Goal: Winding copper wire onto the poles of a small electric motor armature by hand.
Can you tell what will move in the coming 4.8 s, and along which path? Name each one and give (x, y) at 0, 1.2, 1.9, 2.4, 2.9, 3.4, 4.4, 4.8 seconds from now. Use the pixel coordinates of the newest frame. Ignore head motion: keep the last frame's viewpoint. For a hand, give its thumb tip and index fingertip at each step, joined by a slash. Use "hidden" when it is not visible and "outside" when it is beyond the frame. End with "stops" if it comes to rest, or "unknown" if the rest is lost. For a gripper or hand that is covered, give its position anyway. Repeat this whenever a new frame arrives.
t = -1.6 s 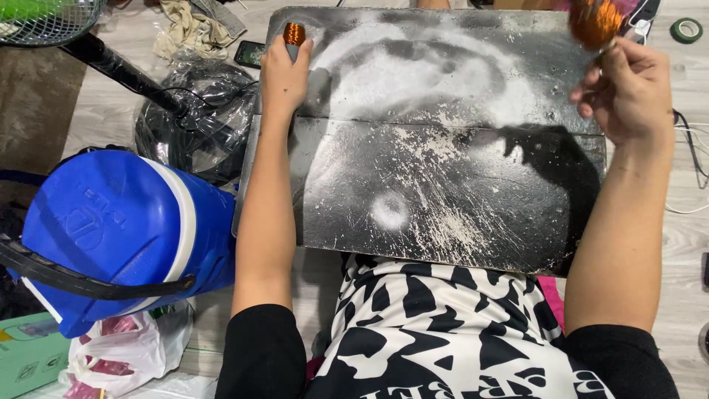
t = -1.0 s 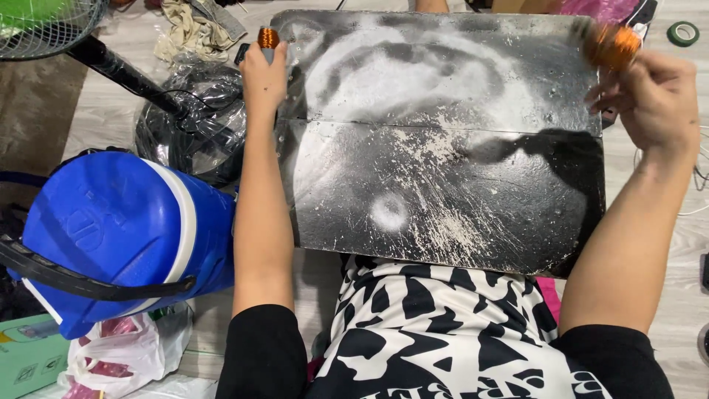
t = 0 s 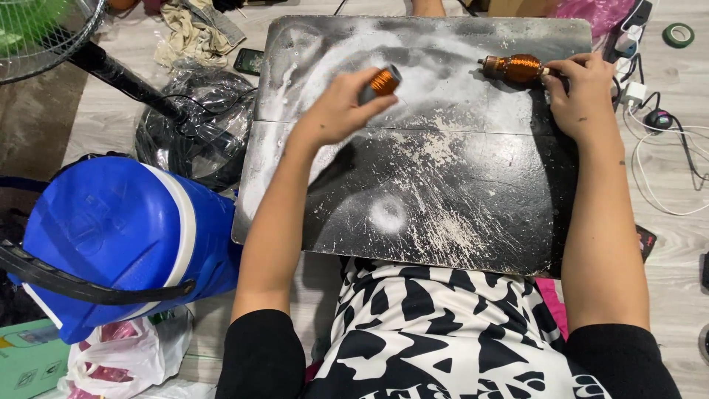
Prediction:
gray pipe spool with copper wire: (377, 86) (416, 147) (402, 122) (417, 151) (412, 141) (415, 149) (412, 104) (417, 106)
left hand: (394, 94)/(388, 92) (420, 161)/(411, 160) (403, 142)/(390, 145) (417, 164)/(404, 168) (414, 157)/(407, 161) (411, 162)/(409, 165) (415, 103)/(425, 105) (428, 126)/(425, 98)
right hand: (550, 78)/(549, 65) (442, 126)/(440, 127) (432, 140)/(423, 138) (439, 143)/(439, 143) (437, 142)/(427, 138) (430, 140)/(428, 139) (437, 118)/(438, 120) (436, 120)/(439, 123)

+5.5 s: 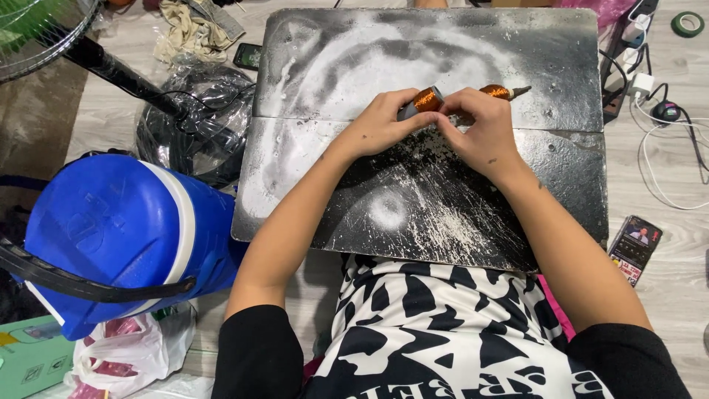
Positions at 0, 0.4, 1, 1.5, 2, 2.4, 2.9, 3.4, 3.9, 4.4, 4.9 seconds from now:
gray pipe spool with copper wire: (417, 105) (411, 104) (405, 104) (381, 80) (343, 66) (317, 58) (295, 58) (294, 61) (299, 63) (299, 59) (363, 60)
copper-wound motor armature: (493, 94) (493, 94) (483, 102) (481, 105) (493, 94) (505, 85) (514, 72) (513, 78) (510, 49) (489, 69) (487, 80)
left hand: (435, 110)/(429, 112) (433, 108)/(420, 106) (420, 110)/(403, 111) (398, 80)/(385, 90) (363, 63)/(352, 77) (335, 57)/(327, 75) (313, 55)/(305, 71) (313, 58)/(305, 72) (315, 62)/(311, 77) (318, 62)/(309, 77) (387, 76)/(373, 79)
right hand: (436, 112)/(443, 116) (554, 95)/(542, 79) (518, 105)/(510, 103) (524, 105)/(515, 100) (531, 94)/(521, 89) (539, 88)/(528, 93) (545, 82)/(536, 98) (542, 85)/(531, 91) (540, 64)/(536, 85) (517, 79)/(513, 106) (510, 92)/(508, 104)

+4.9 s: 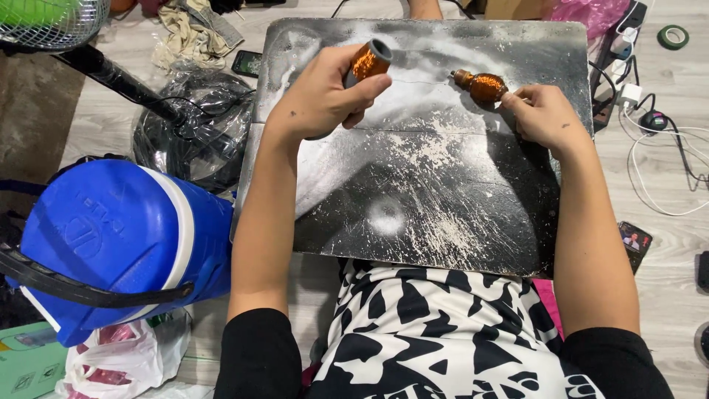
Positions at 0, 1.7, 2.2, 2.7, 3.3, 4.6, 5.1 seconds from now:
gray pipe spool with copper wire: (364, 67) hidden hidden hidden (417, 115) (415, 153) (411, 119)
copper-wound motor armature: (485, 88) (480, 74) (471, 74) (473, 78) (475, 81) stops
right hand: (507, 100)/(505, 111) (520, 84)/(519, 108) (518, 82)/(509, 93) (518, 86)/(511, 95) (519, 86)/(516, 91) (439, 138)/(439, 137) (437, 145)/(436, 143)

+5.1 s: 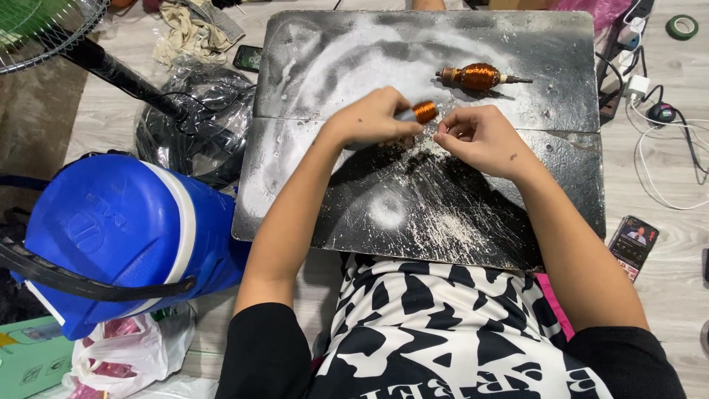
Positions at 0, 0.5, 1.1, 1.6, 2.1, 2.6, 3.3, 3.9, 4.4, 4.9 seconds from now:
gray pipe spool with copper wire: (413, 114) (424, 167) (424, 156) (417, 124) (421, 166) (415, 136) (409, 119) (419, 142) (425, 110) (423, 101)
left hand: (417, 131)/(412, 129) (420, 177)/(419, 176) (424, 171)/(423, 167) (418, 139)/(412, 143) (418, 177)/(415, 173) (411, 149)/(408, 144) (411, 145)/(412, 138) (420, 154)/(412, 148) (426, 123)/(425, 111) (441, 104)/(426, 112)
right hand: (440, 140)/(439, 138) (446, 135)/(446, 134) (449, 137)/(445, 138) (446, 152)/(440, 152) (446, 135)/(446, 134) (437, 143)/(434, 141) (436, 139)/(428, 129) (436, 137)/(437, 135) (446, 125)/(440, 119) (476, 102)/(461, 98)

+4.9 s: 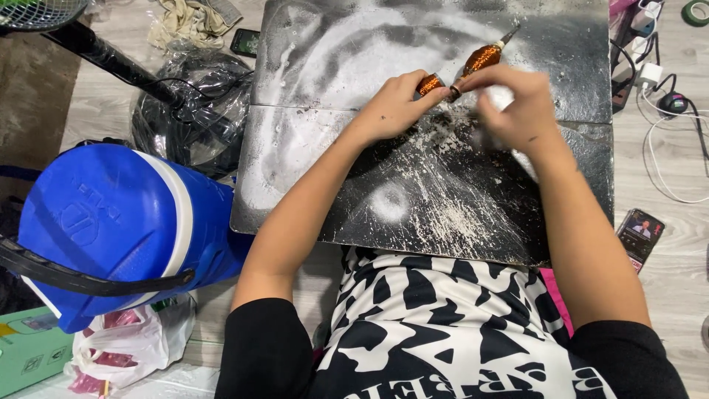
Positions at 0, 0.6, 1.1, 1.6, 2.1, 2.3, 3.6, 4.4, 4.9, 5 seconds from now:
gray pipe spool with copper wire: (427, 88) (422, 89) (412, 80) (399, 63) (403, 51) (411, 53) hidden hidden hidden hidden
copper-wound motor armature: (481, 61) (484, 67) (482, 73) (483, 77) (482, 67) (485, 62) (470, 54) (467, 60) stops
left hand: (445, 91)/(430, 100) (431, 97)/(412, 91) (421, 88)/(401, 81) (407, 69)/(388, 63) (419, 53)/(401, 35) (428, 55)/(411, 31) unknown
right hand: (482, 88)/(467, 84) (533, 69)/(520, 47) (520, 82)/(518, 72) (524, 81)/(517, 72) (520, 72)/(523, 72) (522, 68)/(527, 69) (512, 73)/(511, 67) (517, 70)/(517, 65) stops

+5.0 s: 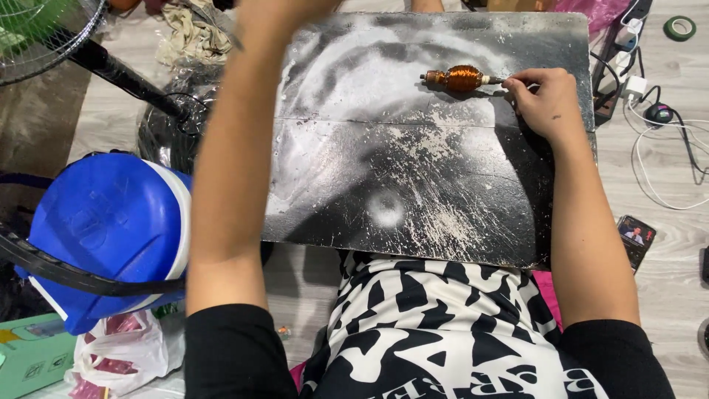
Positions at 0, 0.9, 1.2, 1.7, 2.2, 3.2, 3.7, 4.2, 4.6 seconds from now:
gray pipe spool with copper wire: hidden (418, 115) (423, 115) (420, 106) (432, 135) (421, 108) (431, 148) (427, 113) (420, 131)
left hand: (426, 33)/outside (431, 128)/(419, 117) (424, 129)/(419, 106) (432, 119)/(422, 98) (436, 150)/(427, 133) (435, 124)/(423, 115) (436, 162)/(429, 151) (430, 127)/(423, 116) (426, 149)/(421, 138)
right hand: (510, 82)/(511, 77) (544, 54)/(537, 59) (426, 156)/(422, 153) (439, 128)/(434, 122) (453, 125)/(450, 122) (449, 124)/(440, 122) (455, 123)/(454, 123) (445, 129)/(447, 128) (448, 130)/(442, 125)

